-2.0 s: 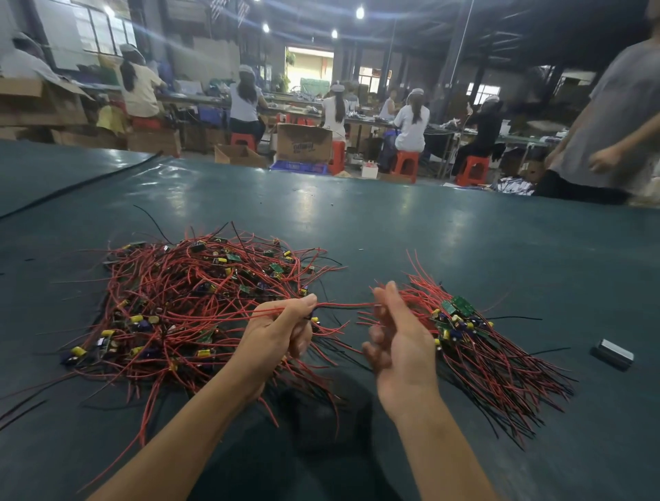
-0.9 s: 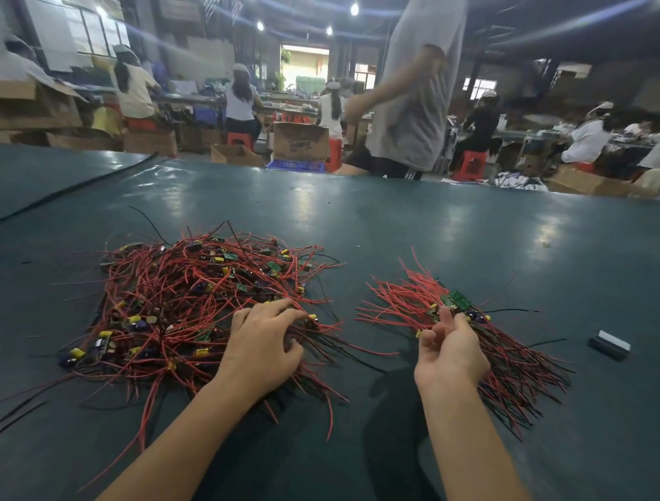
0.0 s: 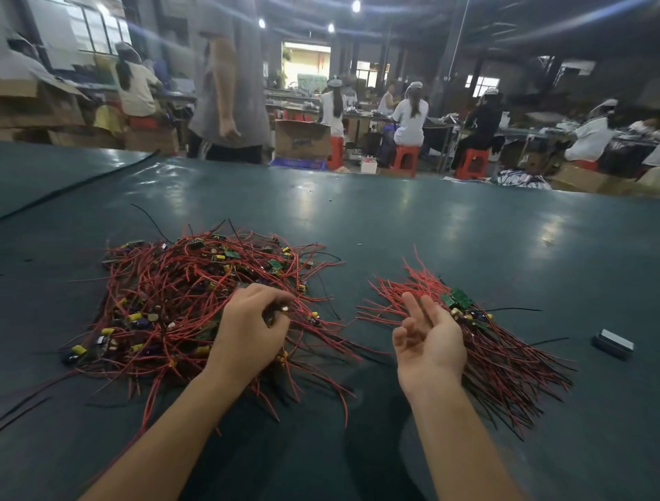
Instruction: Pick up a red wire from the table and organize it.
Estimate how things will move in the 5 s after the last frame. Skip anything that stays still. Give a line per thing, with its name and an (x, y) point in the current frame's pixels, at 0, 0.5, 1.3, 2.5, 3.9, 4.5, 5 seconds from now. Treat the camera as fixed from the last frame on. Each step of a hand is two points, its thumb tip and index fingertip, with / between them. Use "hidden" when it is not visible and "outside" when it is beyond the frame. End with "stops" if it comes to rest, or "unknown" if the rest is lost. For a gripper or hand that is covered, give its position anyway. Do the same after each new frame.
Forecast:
red wire with small circuit board: (278, 309) (280, 283) (301, 298) (332, 304) (322, 310) stops
left hand: (277, 313)/(292, 299) (286, 285)/(283, 268) (293, 288)/(305, 291) (291, 282)/(301, 302) (326, 296)/(318, 318) (330, 300)/(324, 323) (328, 297)/(326, 319)
right hand: (424, 305)/(417, 297) (352, 292)/(342, 321) (340, 301)/(330, 312) (346, 294)/(330, 303) (368, 294)/(360, 303) (411, 306)/(405, 303) (353, 290)/(350, 315)

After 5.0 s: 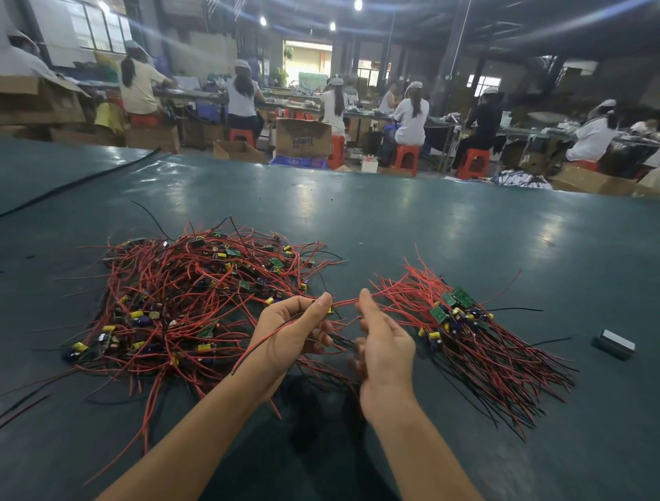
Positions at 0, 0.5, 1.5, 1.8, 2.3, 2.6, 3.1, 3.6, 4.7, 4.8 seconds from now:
red wire with small circuit board: (328, 309) (332, 315) (320, 310) (312, 300) (323, 299) (308, 297) (324, 324) (331, 304) (309, 310) (310, 311)
left hand: (331, 297)/(328, 319) (334, 303)/(330, 325) (326, 298)/(317, 324) (317, 286)/(309, 313) (324, 288)/(335, 310) (309, 282)/(319, 298) (328, 308)/(307, 312) (348, 320)/(343, 328) (313, 293)/(302, 335) (312, 293)/(301, 335)
right hand: (355, 290)/(352, 315) (354, 293)/(344, 304) (407, 288)/(396, 286) (373, 279)/(362, 290) (331, 297)/(329, 288) (321, 315)/(318, 287) (320, 301)/(302, 322) (339, 298)/(328, 305) (366, 288)/(362, 292) (373, 289)/(368, 292)

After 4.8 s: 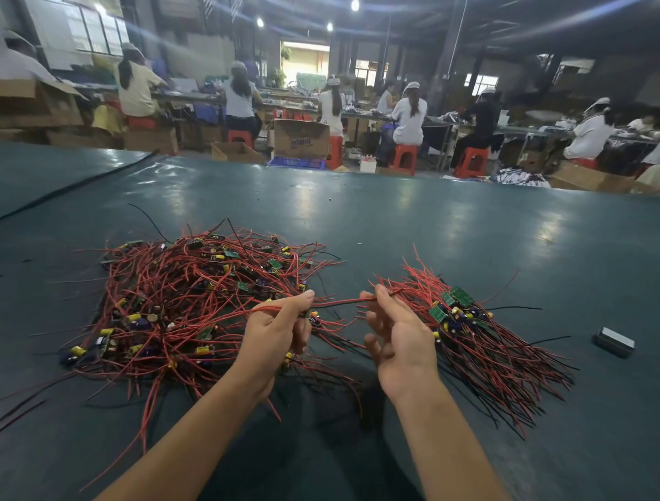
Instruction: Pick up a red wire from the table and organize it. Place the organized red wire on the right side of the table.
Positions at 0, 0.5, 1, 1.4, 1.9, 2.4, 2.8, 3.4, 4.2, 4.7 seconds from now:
red wire with small circuit board: (308, 311) (314, 313) (311, 310) (311, 312) (316, 311) (298, 295) (335, 301) (456, 300) (448, 308) (448, 308)
left hand: (311, 293)/(299, 335) (319, 296)/(308, 339) (321, 289)/(305, 336) (331, 301)/(329, 337) (331, 302)/(318, 341) (304, 280)/(296, 323) (320, 293)/(332, 340) (293, 311)/(302, 306) (289, 323)/(305, 312) (302, 330)/(306, 317)
right hand: (371, 288)/(367, 292) (384, 293)/(378, 294) (388, 283)/(370, 288) (321, 304)/(311, 311) (407, 288)/(398, 289) (406, 270)/(376, 277) (347, 287)/(325, 295) (477, 296)/(454, 292) (385, 298)/(396, 283) (315, 346)/(312, 329)

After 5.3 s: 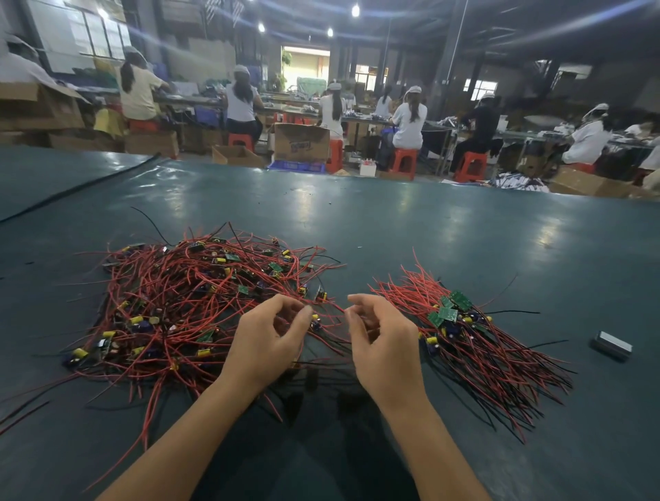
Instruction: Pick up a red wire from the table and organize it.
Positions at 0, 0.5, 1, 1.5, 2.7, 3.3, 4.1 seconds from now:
red wire with small circuit board: (303, 313) (297, 296) (320, 312) (315, 322) (329, 325) (322, 332) (321, 336)
left hand: (308, 305)/(308, 316) (285, 287)/(301, 286) (311, 310)/(325, 304) (318, 317)/(326, 314) (342, 314)/(334, 344) (326, 317)/(319, 346) (327, 317)/(314, 347)
right hand: (350, 311)/(347, 299) (342, 308)/(345, 322) (329, 308)/(324, 315) (319, 318)/(313, 319) (334, 309)/(321, 324) (372, 299)/(373, 288) (406, 292)/(398, 286)

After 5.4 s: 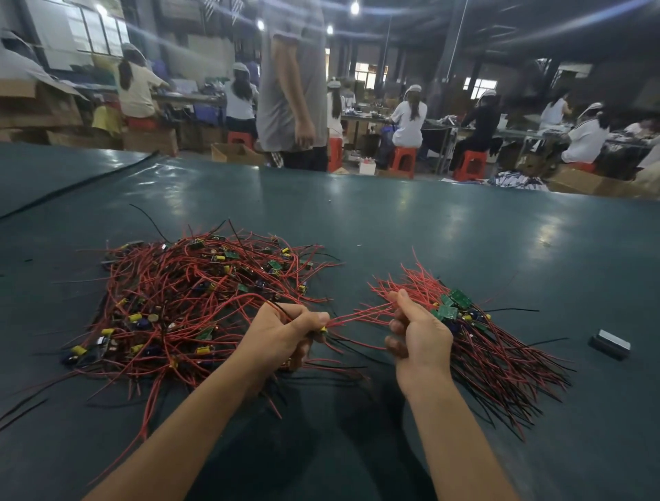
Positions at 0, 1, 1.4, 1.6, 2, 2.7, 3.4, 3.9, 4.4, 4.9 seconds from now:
red wire with small circuit board: (320, 331) (273, 277) (307, 316) (324, 338) (331, 315) (322, 315) (318, 316) (332, 312) (453, 299) (461, 305)
left hand: (326, 313)/(318, 343) (275, 270)/(275, 279) (317, 301)/(310, 331) (331, 322)/(318, 357) (353, 324)/(347, 338) (327, 302)/(313, 348) (324, 303)/(303, 346) (330, 297)/(346, 332) (345, 319)/(346, 357) (354, 337)/(339, 347)
right hand: (392, 293)/(387, 295) (375, 297)/(362, 309) (343, 299)/(324, 316) (311, 317)/(298, 330) (335, 300)/(324, 311) (377, 289)/(369, 292) (389, 289)/(386, 282) (334, 293)/(313, 305) (455, 295)/(443, 298) (466, 299)/(443, 297)

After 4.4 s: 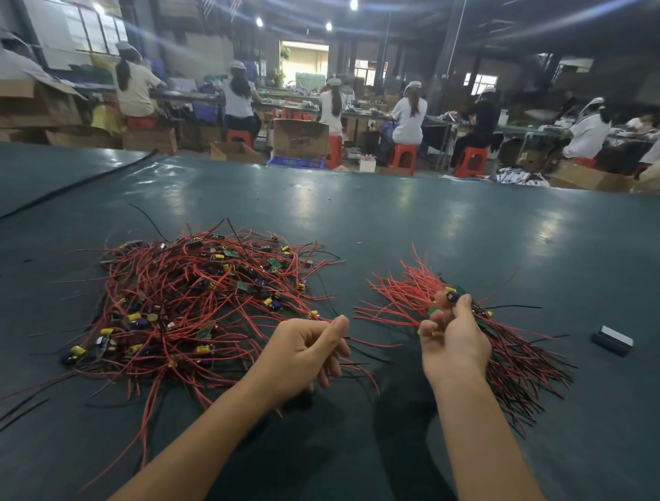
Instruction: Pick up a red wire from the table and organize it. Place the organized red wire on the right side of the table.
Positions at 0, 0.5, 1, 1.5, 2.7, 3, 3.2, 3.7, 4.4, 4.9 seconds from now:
red wire with small circuit board: (454, 296) (461, 302) (467, 306) (467, 306) hidden hidden hidden hidden hidden hidden
red wire with small circuit board: hidden hidden hidden (301, 327) (300, 302) (308, 310) (306, 314) (375, 277) (304, 295) (321, 309)
left hand: (344, 317)/(345, 355) (353, 335)/(339, 345) (301, 337)/(307, 303) (300, 325)/(300, 315) (294, 291)/(293, 288) (302, 303)/(308, 300) (294, 297)/(306, 298) (283, 301)/(280, 306) (294, 275)/(310, 293) (311, 294)/(325, 305)
right hand: (455, 292)/(443, 295) (467, 296)/(444, 295) (341, 306)/(340, 298) (326, 326)/(317, 314) (377, 291)/(351, 289) (304, 320)/(308, 309) (302, 326)/(308, 313) (372, 287)/(380, 268) (333, 309)/(336, 290) (331, 300)/(319, 308)

